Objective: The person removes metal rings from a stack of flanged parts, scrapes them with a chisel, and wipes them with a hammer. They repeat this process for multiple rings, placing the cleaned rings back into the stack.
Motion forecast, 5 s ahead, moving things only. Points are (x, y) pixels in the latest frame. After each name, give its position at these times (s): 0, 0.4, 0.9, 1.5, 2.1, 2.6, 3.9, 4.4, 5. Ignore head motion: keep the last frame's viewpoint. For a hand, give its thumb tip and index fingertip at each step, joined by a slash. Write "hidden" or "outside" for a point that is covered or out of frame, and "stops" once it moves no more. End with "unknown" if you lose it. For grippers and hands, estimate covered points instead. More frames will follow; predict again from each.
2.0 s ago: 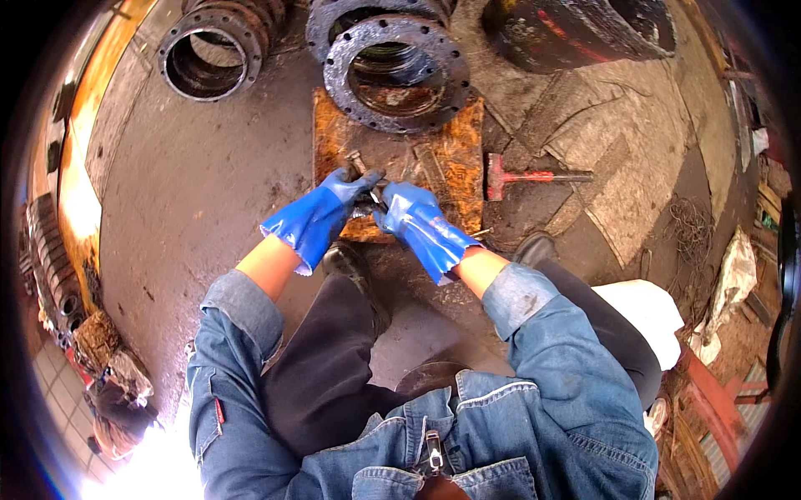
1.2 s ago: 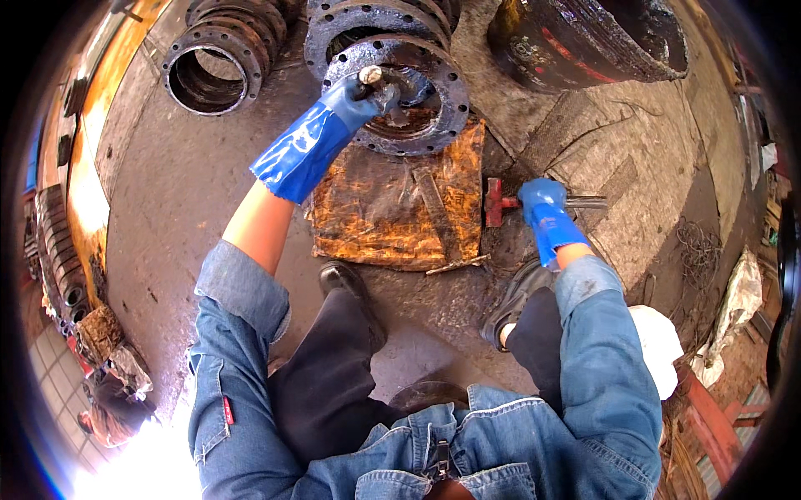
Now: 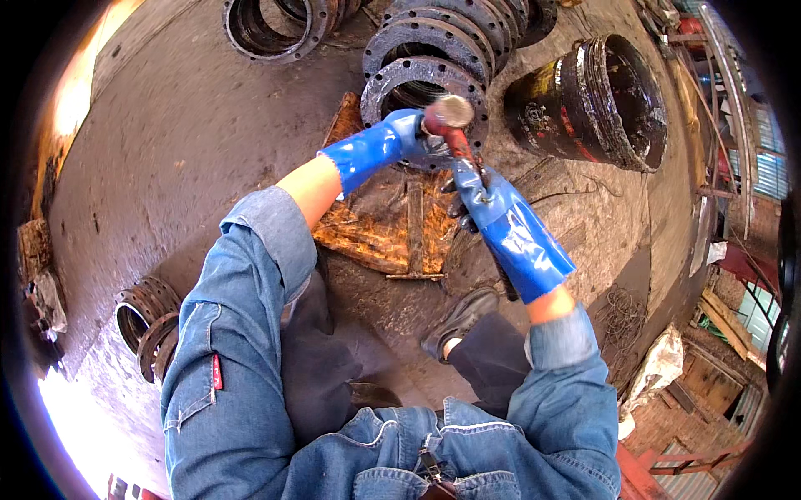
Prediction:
steel chisel: (425, 128) (423, 126) (425, 127) (423, 132) (427, 132) (397, 106) (348, 228) stops
red hammer: (459, 140) (568, 87) (624, 66) (613, 92) (479, 114) (472, 211) (431, 255) stops
flat T-handled scraper: (416, 231) (416, 231) (416, 231) (416, 231) (416, 231) (416, 231) (432, 212) (457, 199) (510, 155)
left hand: (437, 150)/(439, 136) (432, 141)/(430, 130) (433, 146)/(430, 135) (432, 147)/(431, 134) (433, 153)/(431, 139) (420, 113)/(425, 117) (394, 240)/(391, 241) (457, 291)/(453, 285) (325, 151)/(334, 153)
right hand: (469, 155)/(458, 174) (531, 135)/(490, 139) (602, 115)/(522, 115) (595, 128)/(512, 129) (503, 163)/(470, 168) (480, 229)/(498, 232) (441, 247)/(439, 247) (459, 234)/(450, 233) (532, 171)/(535, 181)

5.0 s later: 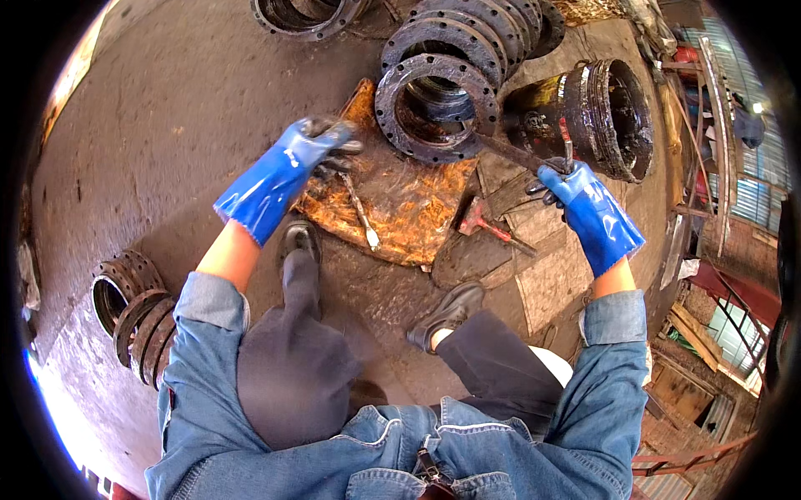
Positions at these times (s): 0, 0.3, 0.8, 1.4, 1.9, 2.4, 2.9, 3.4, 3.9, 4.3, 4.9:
flat T-handled scraper: (519, 155) (481, 165) (421, 181) (415, 160) (488, 185) (493, 134) (440, 90) (513, 145) (492, 96) (431, 82) (478, 81)
left hand: (351, 126)/(355, 131) (296, 138)/(307, 143) (302, 133)/(311, 135) (295, 137)/(305, 135) (304, 134)/(311, 134) (300, 135)/(311, 134) (300, 133)/(311, 130) (302, 131)/(313, 130) (297, 132)/(309, 130) stops
right hand: (543, 170)/(542, 180) (510, 181)/(515, 188) (434, 206)/(430, 204) (425, 187)/(423, 184) (492, 215)/(485, 211) (507, 168)/(504, 168) (466, 107)/(468, 114) (533, 178)/(526, 175) (520, 123)/(512, 127) (458, 93)/(461, 98) (521, 94)/(517, 101)

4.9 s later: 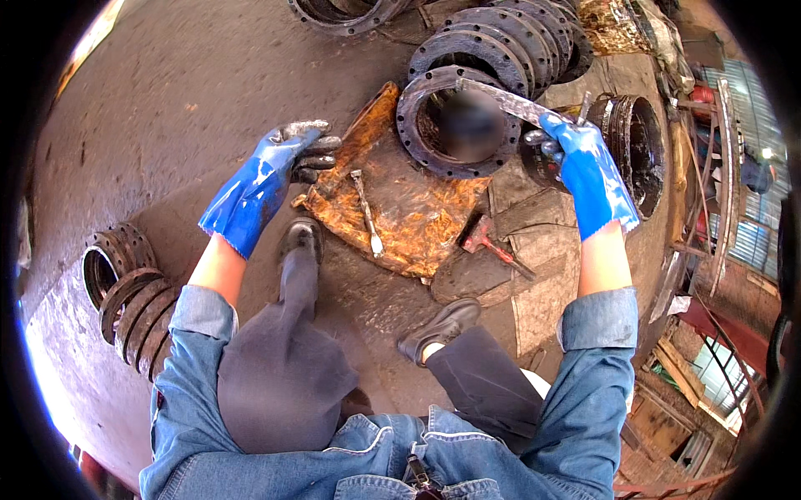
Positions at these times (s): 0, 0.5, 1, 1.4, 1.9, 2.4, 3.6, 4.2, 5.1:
flat T-handled scraper: (511, 104) (435, 114) (438, 104) (481, 81) (505, 153) (641, 212) (538, 197) (507, 201) (503, 189)
flanged metal ring with bolt holes: (458, 121) (458, 121) (458, 121) (458, 121) (458, 121) (458, 121) (462, 124) (430, 130) (418, 171)
left hand: (315, 126)/(326, 127) (314, 127)/(327, 128) (315, 127)/(326, 127) (314, 127)/(326, 129) (312, 128)/(323, 126) (324, 129)/(333, 129) (519, 96)/(502, 75) (447, 82)/(425, 81) (427, 105)/(402, 91)
right hand: (548, 121)/(543, 128) (463, 104)/(473, 117) (463, 94)/(483, 108) (489, 79)/(519, 84) (556, 166)/(546, 178) (639, 242)/(645, 235) (557, 222)/(540, 217) (529, 233)/(518, 233) (530, 220)/(514, 222)

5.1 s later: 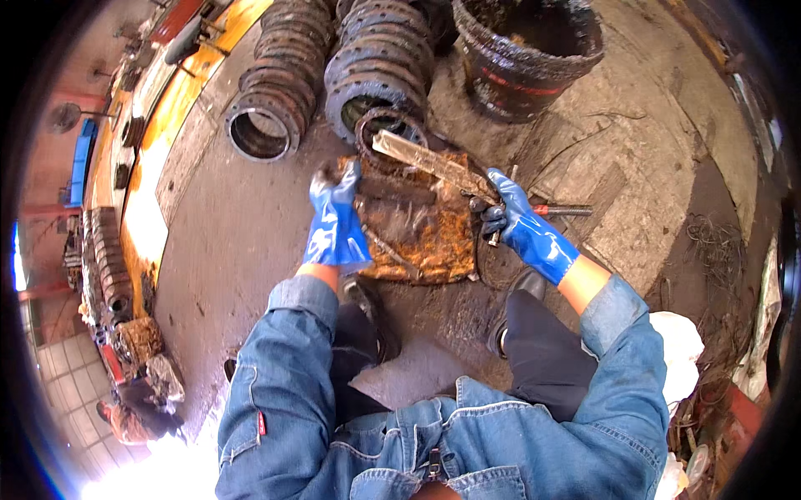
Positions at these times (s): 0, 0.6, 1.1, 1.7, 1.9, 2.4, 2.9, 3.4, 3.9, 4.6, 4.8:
flat T-handled scraper: (438, 166) (529, 67) (494, 215) (462, 211) (456, 199) (403, 233) (449, 194) (412, 216) (401, 270) (535, 128) (481, 218)
flanged metal ring with bolt holes: (394, 200) (374, 220) (407, 223) (389, 240) (387, 240) (392, 237) (390, 238) (392, 235) (392, 228) (384, 229) (392, 228)
left hand: (343, 161)/(329, 165) (349, 196)/(338, 200) (411, 238)/(384, 217) (346, 228)/(361, 234) (341, 227)/(357, 232) (348, 230)/(354, 237) (337, 229)/(358, 232) (344, 215)/(360, 220) (332, 211)/(365, 211) (334, 221)/(331, 208) (344, 224)/(346, 208)
right hand: (488, 167)/(476, 181) (541, 106)/(546, 105) (517, 241)/(522, 246) (489, 189)/(488, 194) (485, 186)/(485, 191) (436, 226)/(453, 237) (478, 185)/(480, 201) (435, 215)/(461, 234) (436, 268)/(443, 272) (522, 145)/(525, 128) (491, 237)/(487, 216)

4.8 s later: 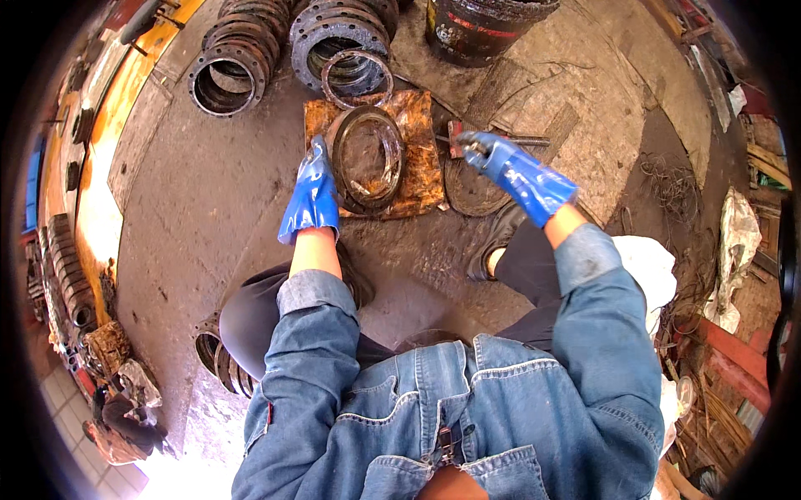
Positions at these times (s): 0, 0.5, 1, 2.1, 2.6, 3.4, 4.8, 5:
flat T-handled scraper: (453, 140) (432, 170) (412, 207) (506, 4) (423, 144) (385, 127) (413, 211) (399, 213)
left hand: (321, 153)/(320, 140) (321, 145)/(318, 151) (315, 147)/(318, 149) (325, 142)/(333, 149) (326, 136)/(328, 147) (317, 138)/(313, 152) (332, 139)/(331, 142) (327, 142)/(330, 144)
right hand: (465, 156)/(458, 139) (457, 183)/(446, 171) (436, 203)/(436, 211) (519, 27)/(524, 20) (455, 164)/(441, 144) (448, 124)/(402, 123) (433, 221)/(432, 224) (422, 226)/(421, 227)

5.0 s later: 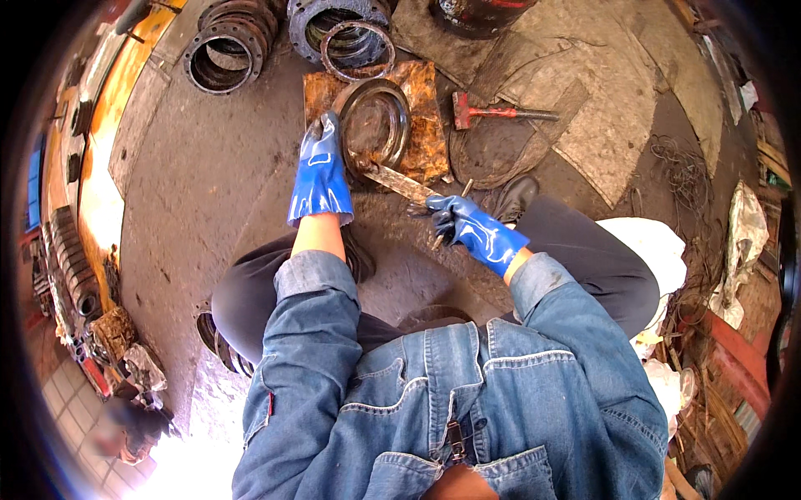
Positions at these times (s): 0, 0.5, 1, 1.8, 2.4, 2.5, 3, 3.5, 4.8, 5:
flat T-handled scraper: (404, 185) (516, 12) outside (407, 115) (398, 163) (409, 144) outside (427, 116) (399, 157) (392, 171)
left hand: (330, 113)/(333, 115) (332, 110)/(341, 113) (331, 104)/(340, 107) (317, 110)/(336, 116) (318, 112)/(335, 119) (315, 113)/(333, 119) (326, 102)/(332, 112) (327, 102)/(326, 119) (334, 101)/(334, 108) (340, 98)/(341, 101)
right hand: (428, 199)/(427, 200) (553, 47)/(531, 41) (548, 22)/(549, 13) (413, 127)/(401, 106) (451, 174)/(431, 169) (469, 153)/(441, 149) outside (463, 123)/(466, 131) (431, 147)/(434, 165) (424, 171)/(426, 179)

